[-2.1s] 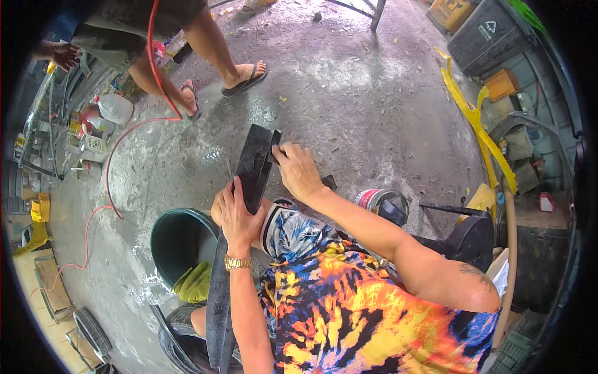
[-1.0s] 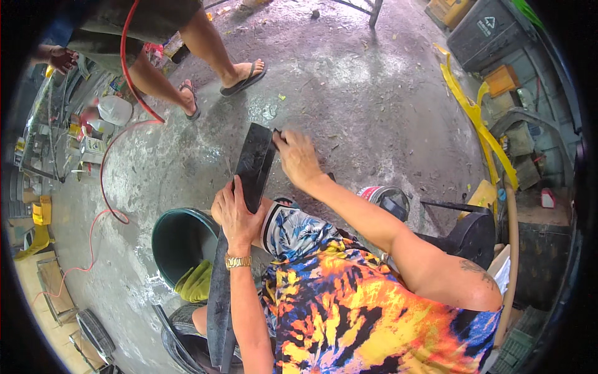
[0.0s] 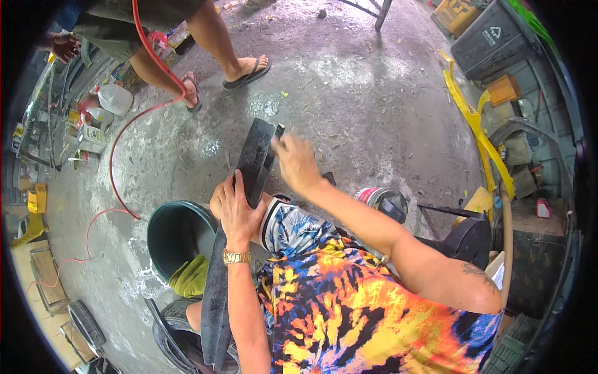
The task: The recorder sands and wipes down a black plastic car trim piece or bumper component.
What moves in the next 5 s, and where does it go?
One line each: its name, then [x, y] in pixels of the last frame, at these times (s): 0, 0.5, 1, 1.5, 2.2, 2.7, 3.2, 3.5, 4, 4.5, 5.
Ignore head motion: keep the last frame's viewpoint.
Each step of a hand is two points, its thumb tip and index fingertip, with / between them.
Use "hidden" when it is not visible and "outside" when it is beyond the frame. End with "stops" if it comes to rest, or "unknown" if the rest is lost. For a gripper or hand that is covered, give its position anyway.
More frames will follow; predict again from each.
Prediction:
long black plastic car trim piece: [223, 240] [223, 240] [223, 241] [224, 238] [223, 242] [223, 243] [223, 241] [220, 246] [229, 245] [234, 235] [236, 231]
dark sandpaper piece: [276, 143] [273, 156] [263, 187] [266, 179] [266, 166] [276, 141] [282, 131] [326, 134] [320, 157] [279, 171] [265, 189]
left hand: [260, 200]/[236, 169] [258, 199]/[236, 169] [260, 198]/[235, 169] [262, 196]/[237, 168] [265, 196]/[237, 169] [261, 198]/[237, 170] [260, 197]/[236, 169] [261, 196]/[233, 167] [213, 270]/[187, 254] [241, 286]/[202, 265] [242, 281]/[204, 258]
right hand: [280, 154]/[274, 143] [281, 156]/[274, 143] [274, 183]/[264, 169] [275, 170]/[267, 159] [272, 184]/[261, 171] [279, 164]/[271, 149] [284, 140]/[276, 131] [316, 130]/[309, 127] [312, 155]/[308, 158] [274, 176]/[266, 164] [271, 196]/[258, 184]

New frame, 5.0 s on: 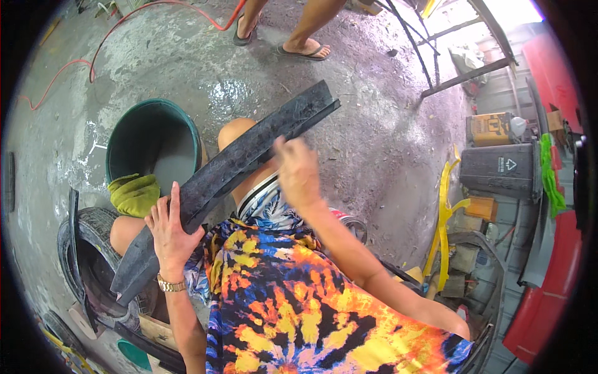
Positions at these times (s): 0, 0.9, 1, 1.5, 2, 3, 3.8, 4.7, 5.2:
long black plastic car trim piece: [220, 174] [221, 177] [220, 178] [221, 177] [218, 179] [214, 183] [209, 190] [220, 180] [220, 178]
dark sandpaper piece: [278, 152] [290, 155] [261, 168] [262, 171] [269, 165] [240, 189] [234, 193] [260, 173] [268, 168]
right hand: [278, 162]/[275, 144] [288, 158]/[281, 141] [278, 168]/[268, 152] [277, 172]/[267, 155] [287, 162]/[279, 145] [257, 193]/[243, 175] [242, 204]/[229, 188] [274, 176]/[265, 157] [278, 172]/[269, 153]

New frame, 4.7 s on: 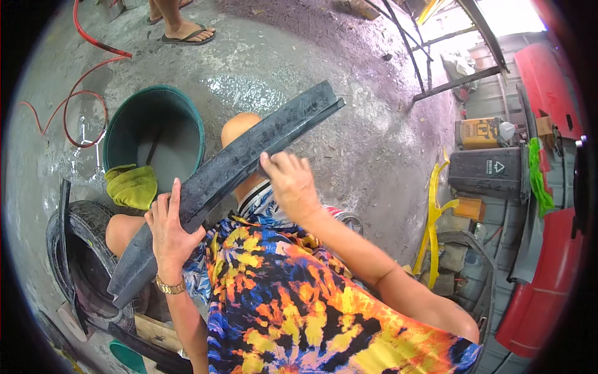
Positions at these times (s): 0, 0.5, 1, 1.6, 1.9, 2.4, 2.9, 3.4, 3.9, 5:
long black plastic car trim piece: [220, 174] [220, 172] [217, 176] [207, 187] [207, 190] [207, 190] [219, 178] [215, 174] [203, 191] [203, 191]
dark sandpaper piece: [264, 166] [272, 161] [284, 155] [243, 180] [230, 194] [216, 203] [250, 178] [264, 159] [346, 166] hidden
yellow-green cloth: [131, 185] [131, 185] [131, 185] [131, 185] [131, 185] [131, 185] [131, 185] [131, 185] [133, 192] [298, 7]
left hand: [197, 227]/[175, 177] [199, 226]/[176, 177] [198, 228]/[174, 180] [203, 226]/[177, 178] [205, 224]/[180, 176] [203, 223]/[179, 176] [199, 229]/[175, 180] [193, 228]/[170, 180] [131, 206]/[124, 181] [230, 93]/[211, 63]
right hand: [278, 169]/[270, 150] [283, 165]/[274, 147] [291, 156]/[281, 139] [255, 187]/[244, 170] [243, 200]/[226, 186] [246, 198]/[228, 183] [273, 173]/[263, 158] [276, 164]/[270, 148] [344, 154]/[340, 152] outside

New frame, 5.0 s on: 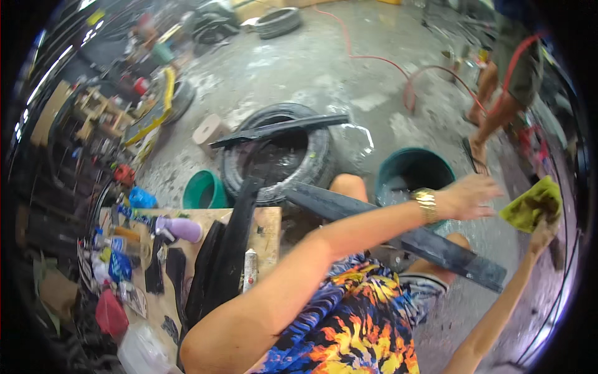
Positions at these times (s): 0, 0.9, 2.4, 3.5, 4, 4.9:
long black plastic car trim piece: [397, 234] [420, 240] [420, 234] [411, 229] [407, 226] [400, 224]
yellow-green cloth: [534, 206] [491, 287] [470, 313] [500, 316] [462, 177] [445, 185]
left hand: [486, 217]/[491, 194] [400, 249]/[431, 227] [381, 226]/[418, 211] [378, 228]/[412, 207] [386, 230]/[419, 209] [300, 221]/[302, 219]
right hand: [546, 209]/[552, 197] [484, 301]/[504, 281] [467, 320]/[483, 307] [497, 316]/[505, 302] [467, 188]/[466, 162] [474, 302]/[471, 286]

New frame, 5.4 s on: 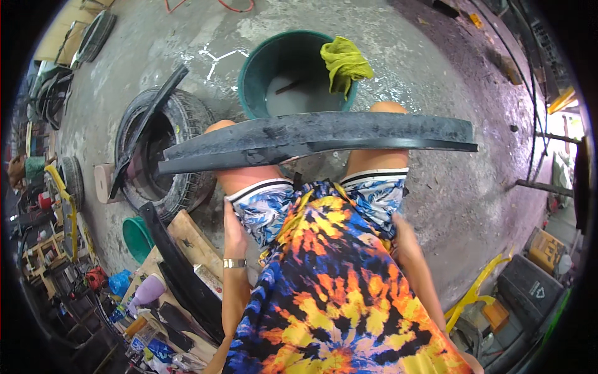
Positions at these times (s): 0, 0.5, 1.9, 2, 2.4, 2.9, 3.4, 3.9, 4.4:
long black plastic car trim piece: [313, 134] [320, 133] [337, 129] [338, 128] [342, 122] [334, 111] [325, 123] [338, 118] [338, 117]
left hand: [221, 196]/[237, 186] [188, 136]/[182, 128] [181, 127]/[179, 126] [183, 124]/[182, 123] [181, 119]/[178, 118] [180, 119]/[175, 118] [180, 128]/[175, 124] [182, 123]/[178, 121] [181, 123]/[178, 122]
right hand: [391, 217]/[383, 217] [159, 125]/[150, 110] [502, 110]/[507, 100] [499, 144]/[505, 137] [381, 190]/[378, 186] [369, 185]/[367, 185] [392, 160]/[392, 158] [336, 179]/[345, 140] [439, 159]/[461, 140]

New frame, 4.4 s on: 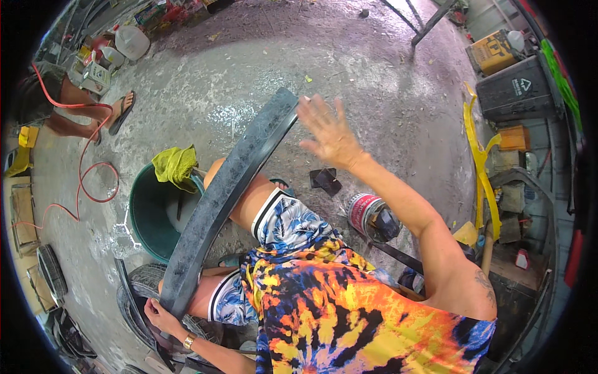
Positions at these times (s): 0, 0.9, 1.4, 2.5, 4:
right hand: [301, 143]/[298, 109] [267, 162]/[265, 167] [286, 135]/[285, 139] [296, 170]/[278, 157] [335, 226]/[339, 229]

